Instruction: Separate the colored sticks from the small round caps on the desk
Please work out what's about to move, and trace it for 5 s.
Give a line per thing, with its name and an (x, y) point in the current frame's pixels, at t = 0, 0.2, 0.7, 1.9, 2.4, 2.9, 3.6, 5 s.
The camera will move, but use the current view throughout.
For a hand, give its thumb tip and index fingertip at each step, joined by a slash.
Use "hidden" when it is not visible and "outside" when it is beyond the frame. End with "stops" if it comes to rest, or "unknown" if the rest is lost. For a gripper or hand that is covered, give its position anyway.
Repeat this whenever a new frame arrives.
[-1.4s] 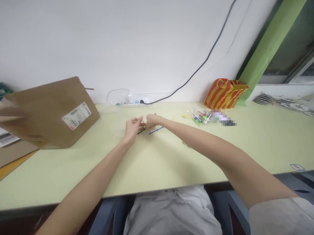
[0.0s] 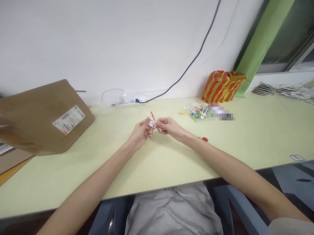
white round cap: (152, 124) (152, 124) (152, 125) (167, 116) (176, 119) (183, 121) stops
white stick: (154, 125) (151, 122) (150, 123) (163, 115) (177, 120) (182, 121) stops
left hand: (151, 118)/(153, 126) (152, 117)/(154, 127) (153, 118)/(152, 127) (152, 119)/(157, 120) (153, 123)/(156, 122) (153, 123)/(156, 121) (153, 122)/(157, 123) (148, 128)/(152, 131)
right hand: (154, 121)/(158, 129) (154, 123)/(157, 130) (152, 124)/(155, 132) (167, 117)/(167, 118) (182, 121)/(181, 122) (240, 108)/(234, 110) (232, 107)/(229, 106) (190, 111)/(183, 111)

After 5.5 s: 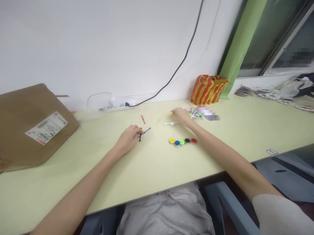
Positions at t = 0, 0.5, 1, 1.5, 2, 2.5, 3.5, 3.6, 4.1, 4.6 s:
clear plastic bag of sticks and caps: (190, 113) (190, 113) (188, 112) (148, 121) (143, 128) (145, 124) (141, 127) (142, 126) (137, 128) (156, 108)
yellow cap-and-stick piece: (172, 114) (171, 116) (171, 116) (171, 116) (171, 116) (171, 116) (159, 93) (153, 99) (149, 126) hidden
left hand: (137, 133)/(143, 136) (138, 133)/(143, 136) (139, 133)/(143, 135) (156, 132)/(151, 119) (154, 140)/(151, 127) (150, 133)/(151, 125) (152, 135)/(150, 128) (152, 135)/(151, 128) (153, 139)/(151, 125) (150, 132)/(148, 122)
right hand: (174, 114)/(172, 113) (178, 111)/(172, 110) (192, 105)/(192, 105) (157, 114)/(162, 113) (154, 124)/(155, 126) (169, 112)/(165, 112) (156, 88)/(158, 91) (150, 96)/(152, 98) (144, 105)/(147, 112) (163, 91)/(163, 92)

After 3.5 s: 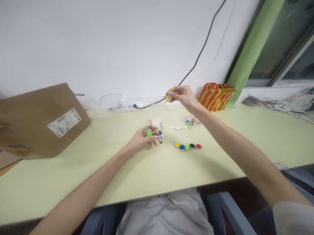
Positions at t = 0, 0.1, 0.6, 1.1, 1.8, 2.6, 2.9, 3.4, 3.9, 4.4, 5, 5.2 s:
yellow round cap: (177, 145) (177, 145) (177, 145) (177, 145) (177, 145) (177, 145) (175, 145) (163, 143) (156, 139) (154, 133) (156, 135) (156, 135)
yellow stick: (166, 124) (166, 124) (166, 124) (166, 124) (166, 124) (166, 124) (166, 124) (166, 124) (165, 123) (153, 128) (157, 136) (158, 136)
clear plastic bag of sticks and caps: (155, 127) (155, 127) (156, 128) (170, 112) (179, 114) (188, 117) stops
yellow cap-and-stick piece: (169, 97) (164, 103) (157, 128) hidden hidden hidden hidden hidden hidden hidden hidden hidden
left hand: (159, 137)/(157, 130) (159, 137)/(158, 130) (160, 140)/(159, 128) (157, 134)/(156, 124) (153, 132)/(154, 127) (155, 135)/(159, 135) (156, 140)/(161, 143) (163, 146)/(164, 143) (158, 141)/(157, 140) (160, 135)/(159, 135) (161, 138)/(161, 136) (161, 141)/(162, 135)
right hand: (167, 93)/(167, 95) (161, 100)/(162, 102) (157, 108)/(157, 115) (174, 96)/(173, 97) unknown

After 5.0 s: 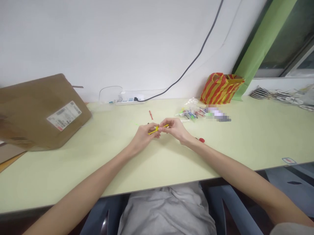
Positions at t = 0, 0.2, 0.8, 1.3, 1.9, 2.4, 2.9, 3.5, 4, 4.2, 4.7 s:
yellow round cap: (157, 129) (157, 128) (158, 129) (159, 126) (163, 121) (178, 127) stops
yellow stick: (158, 129) (158, 129) (159, 129) (159, 127) (161, 123) (178, 127) stops
left hand: (162, 132)/(162, 130) (162, 134)/(163, 128) (161, 134)/(164, 131) (160, 131)/(163, 128) (158, 131)/(158, 117) (157, 133)/(163, 119) (156, 132)/(162, 118) (155, 131)/(160, 119) (156, 130)/(161, 120) (154, 128)/(160, 121) (157, 131)/(162, 131)
right hand: (157, 129)/(160, 128) (157, 129)/(161, 127) (163, 130)/(157, 126) (164, 128)/(156, 124) (166, 121)/(163, 123) (181, 128)/(179, 128) (180, 125)/(177, 125) (181, 121)/(179, 121) (180, 123)/(178, 124) stops

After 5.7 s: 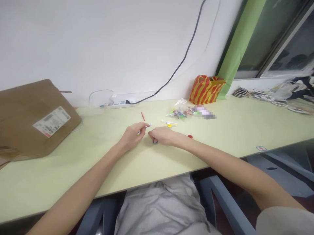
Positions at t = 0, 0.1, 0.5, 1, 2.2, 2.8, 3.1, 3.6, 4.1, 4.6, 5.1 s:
blue round cap: (155, 141) (154, 142) (152, 137) (134, 119) (143, 124) (147, 125) (149, 126) (149, 129) (147, 125) (156, 116) (170, 130)
blue stick: (146, 127) (146, 127) (146, 127) (146, 127) (146, 124) (153, 122) (149, 126) (149, 134) (146, 129) (153, 114) (166, 130)
left hand: (145, 129)/(150, 128) (145, 130)/(151, 128) (142, 122)/(146, 120) (134, 117)/(136, 118) (143, 122)/(140, 124) (148, 124)/(147, 123) (149, 125)/(149, 124) (148, 128)/(148, 127) (146, 123)/(147, 122) (144, 120)/(150, 123) (148, 126)/(152, 125)
right hand: (157, 140)/(154, 142) (157, 140)/(155, 142) (155, 134)/(153, 136) (144, 124)/(140, 121) (147, 124)/(150, 123) (154, 120)/(155, 116) (149, 125)/(152, 120) (148, 127)/(153, 125) (148, 125)/(147, 125) (157, 116)/(157, 119) (172, 130)/(170, 131)

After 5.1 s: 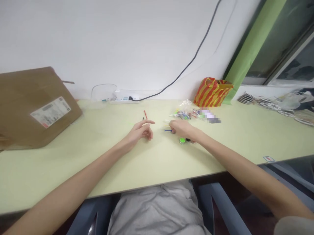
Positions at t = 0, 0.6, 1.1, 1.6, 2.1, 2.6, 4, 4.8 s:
green round cap: (183, 140) (183, 140) (163, 149) (131, 118) (130, 118) (130, 117) (126, 111) (148, 126)
green stick: hidden hidden hidden hidden (134, 128) hidden hidden (153, 124)
left hand: (151, 125)/(154, 125) (153, 128)/(156, 127) (153, 127)/(156, 129) (132, 114)/(134, 116) (131, 114)/(130, 112) (131, 112)/(136, 115) (127, 109)/(129, 121) (151, 129)/(146, 136)
right hand: (174, 131)/(172, 132) (175, 134)/(177, 135) (168, 142)/(163, 146) (141, 116)/(133, 110) (141, 122)/(141, 123) (150, 117)/(147, 116) (126, 118)/(128, 119) (153, 122)/(157, 124)

